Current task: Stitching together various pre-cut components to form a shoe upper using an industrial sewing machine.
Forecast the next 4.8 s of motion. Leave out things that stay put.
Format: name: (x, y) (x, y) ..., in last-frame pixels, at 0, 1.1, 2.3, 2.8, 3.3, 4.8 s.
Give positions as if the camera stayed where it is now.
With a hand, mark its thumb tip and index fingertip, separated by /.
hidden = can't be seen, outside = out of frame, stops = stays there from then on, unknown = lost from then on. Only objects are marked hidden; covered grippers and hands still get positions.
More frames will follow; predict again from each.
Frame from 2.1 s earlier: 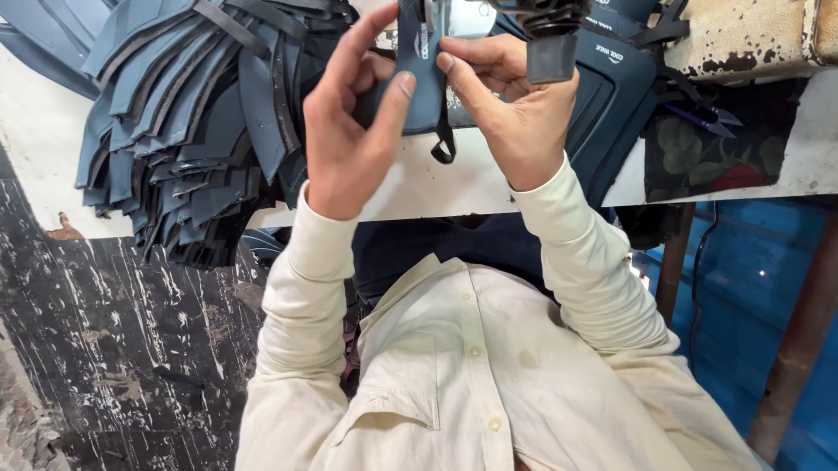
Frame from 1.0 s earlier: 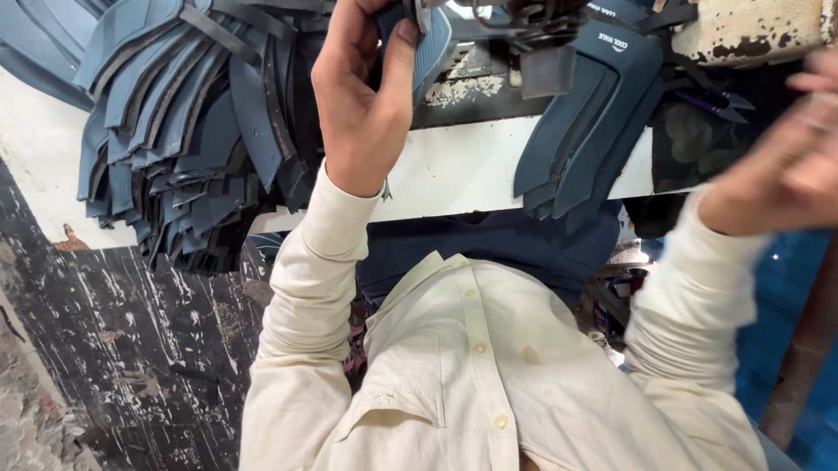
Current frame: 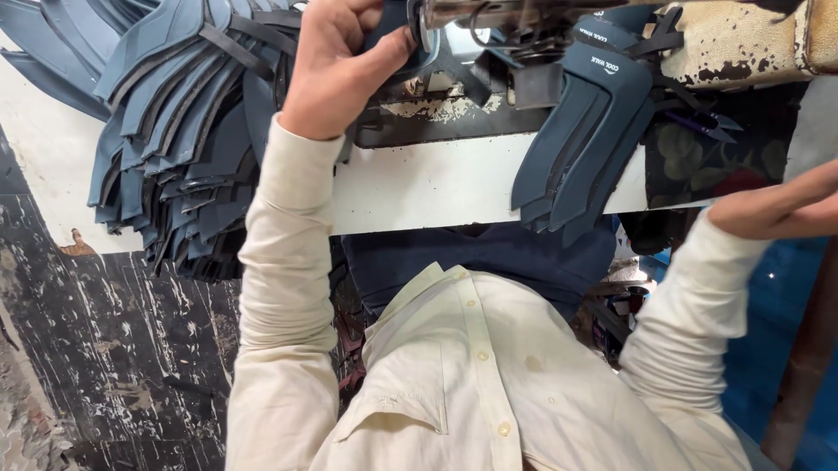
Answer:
blue V-shaped shoe upper: (403, 37) (427, 107) hidden hidden hidden hidden
blue V-shaped shoe upper: (615, 81) (615, 81) (461, 167) (457, 167) (426, 121) (443, 62)
left hand: (411, 32)/(409, 28) (441, 171)/(392, 108) (436, 140)/(395, 80) (438, 127)/(396, 64) (414, 125)/(393, 65) (427, 44)/(428, 28)

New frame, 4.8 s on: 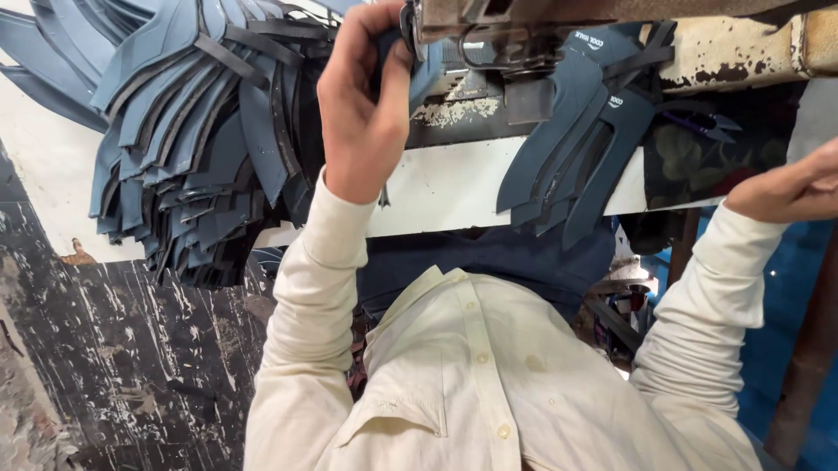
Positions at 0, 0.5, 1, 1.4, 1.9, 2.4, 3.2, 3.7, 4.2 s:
blue V-shaped shoe upper: (416, 59) (379, 41) (404, 111) (386, 104) (396, 78) (371, 58) hidden hidden hidden
blue V-shaped shoe upper: (583, 63) (583, 63) (583, 63) (583, 63) (562, 62) (549, 162) (439, 181) (426, 158) (428, 163)
left hand: (401, 42)/(401, 25) (395, 43)/(402, 13) (406, 86)/(395, 60) (408, 127)/(363, 80) (398, 122)/(356, 56) (394, 113)/(384, 74) (413, 120)/(378, 75) (421, 174)/(381, 118) (428, 184)/(379, 129)
right hand: outside/(815, 177) (793, 169)/(779, 169) (454, 104)/(452, 78) (425, 95)/(420, 75) (523, 64)/(542, 38) (525, 182)/(575, 156) (432, 102)/(426, 80) (459, 157)/(455, 147) (461, 163)/(452, 167)

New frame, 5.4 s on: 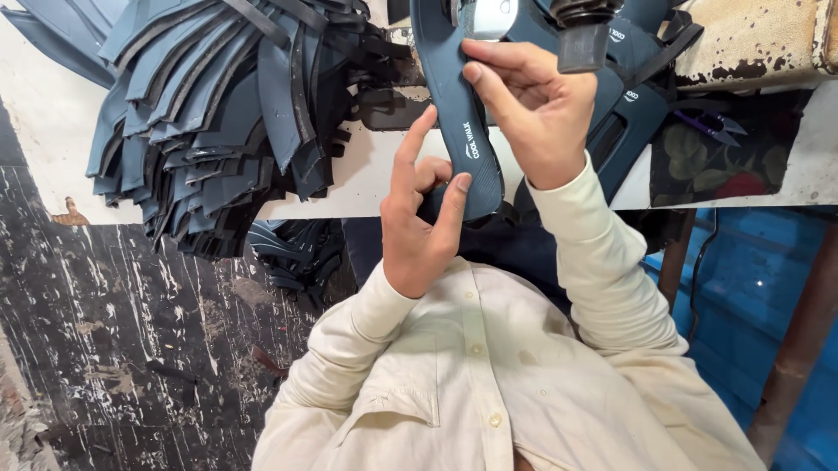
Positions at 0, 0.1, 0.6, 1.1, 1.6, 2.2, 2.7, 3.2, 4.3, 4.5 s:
blue V-shaped shoe upper: (465, 131) (464, 131) (452, 98) (446, 60) (445, 22) (442, 20) (435, 31) (433, 29) (446, 76) (444, 90)
left hand: (462, 179)/(424, 108) (462, 178)/(424, 109) (438, 135)/(415, 61) (426, 75)/outside (428, 8)/outside (430, 1)/outside (422, 13)/outside (419, 13)/outside (440, 57)/(429, 16) (436, 57)/(424, 14)
right hand: (480, 70)/(478, 39) (474, 66)/(472, 40) (473, 57)/(471, 35) (471, 57)/(470, 38) (474, 48)/(474, 31) (595, 82)/(595, 71) unknown

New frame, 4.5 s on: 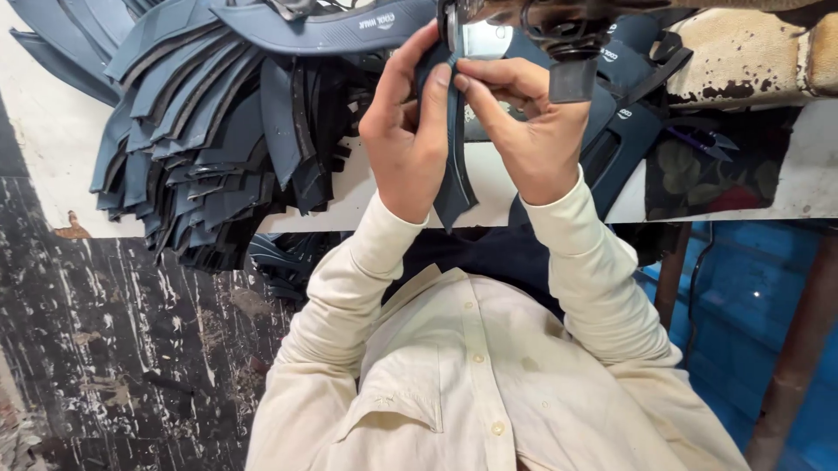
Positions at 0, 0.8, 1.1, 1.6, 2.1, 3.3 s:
blue V-shaped shoe upper: (449, 105) (449, 53) (426, 23) (428, 41) hidden hidden
blue V-shaped shoe upper: (615, 68) (615, 40) (600, 109) (465, 129) (477, 159) (455, 94)
left hand: (441, 73)/(430, 34) (433, 95)/(410, 26) (419, 56)/outside (438, 150)/(408, 96) (452, 120)/(426, 66) (435, 116)/(420, 53)
right hand: (467, 83)/(467, 63) (542, 94)/(571, 59) (564, 127)/(595, 94) (474, 190)/(498, 173) (480, 89)/(478, 65) (479, 83)/(477, 62)

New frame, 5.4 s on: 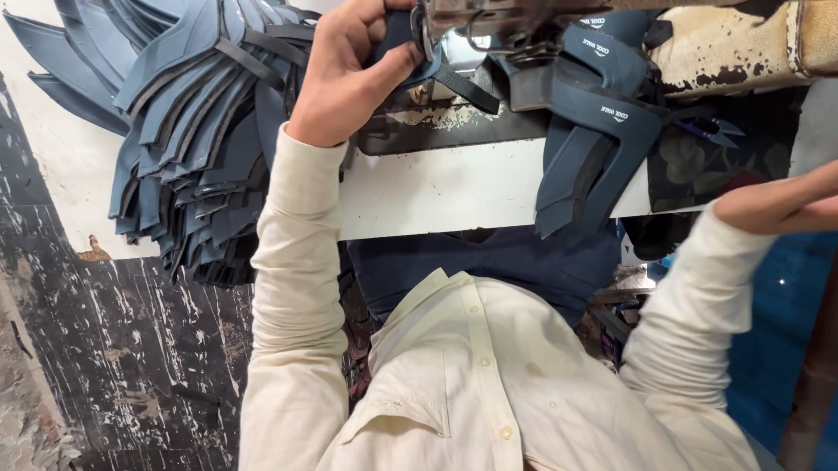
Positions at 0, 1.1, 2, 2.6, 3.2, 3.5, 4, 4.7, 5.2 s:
blue V-shaped shoe upper: (403, 46) (425, 104) (417, 37) (424, 55) hidden hidden hidden hidden hidden
blue V-shaped shoe upper: (621, 124) (621, 124) (587, 90) (469, 132) (456, 166) (460, 163) (441, 143) (425, 68) (435, 64)
left hand: (414, 51)/(418, 9) (441, 156)/(392, 95) (420, 69)/(404, 11) (458, 173)/(460, 156) (429, 144)/(402, 103) (426, 125)/(398, 87) (426, 178)/(412, 154) (417, 58)/(401, 8) (432, 59)/(439, 25)
right hand: (826, 175)/outside (449, 87)/(444, 67) (590, 127)/(607, 96) (488, 155)/(511, 104) (459, 105)/(458, 85) (458, 95)/(454, 73) (455, 94)/(449, 73) (458, 89)/(456, 71) (539, 89)/(552, 73)

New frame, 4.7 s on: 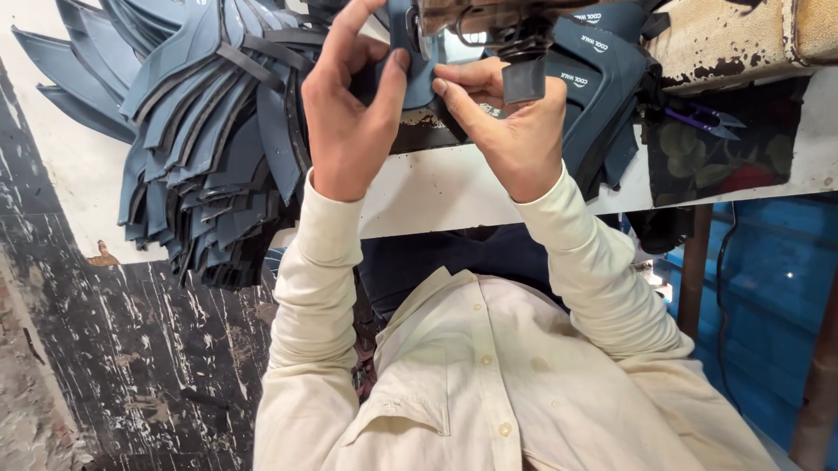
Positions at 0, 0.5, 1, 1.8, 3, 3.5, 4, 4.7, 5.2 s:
blue V-shaped shoe upper: (412, 65) (424, 59) (391, 24) (392, 40) (405, 93) (371, 47) (332, 86) stops
left hand: (401, 56)/(383, 4) (416, 56)/(421, 20) (398, 28)/(397, 1) (416, 48)/(423, 9) (417, 154)/(375, 93) (378, 90)/(344, 22) unknown
right hand: (443, 85)/(441, 67) (524, 82)/(537, 66) outside/(830, 145) (797, 159)/(825, 155) (440, 99)/(433, 77) (476, 120)/(467, 111) (627, 161)/(615, 174) (629, 170)/(620, 176) (615, 171)/(607, 180)

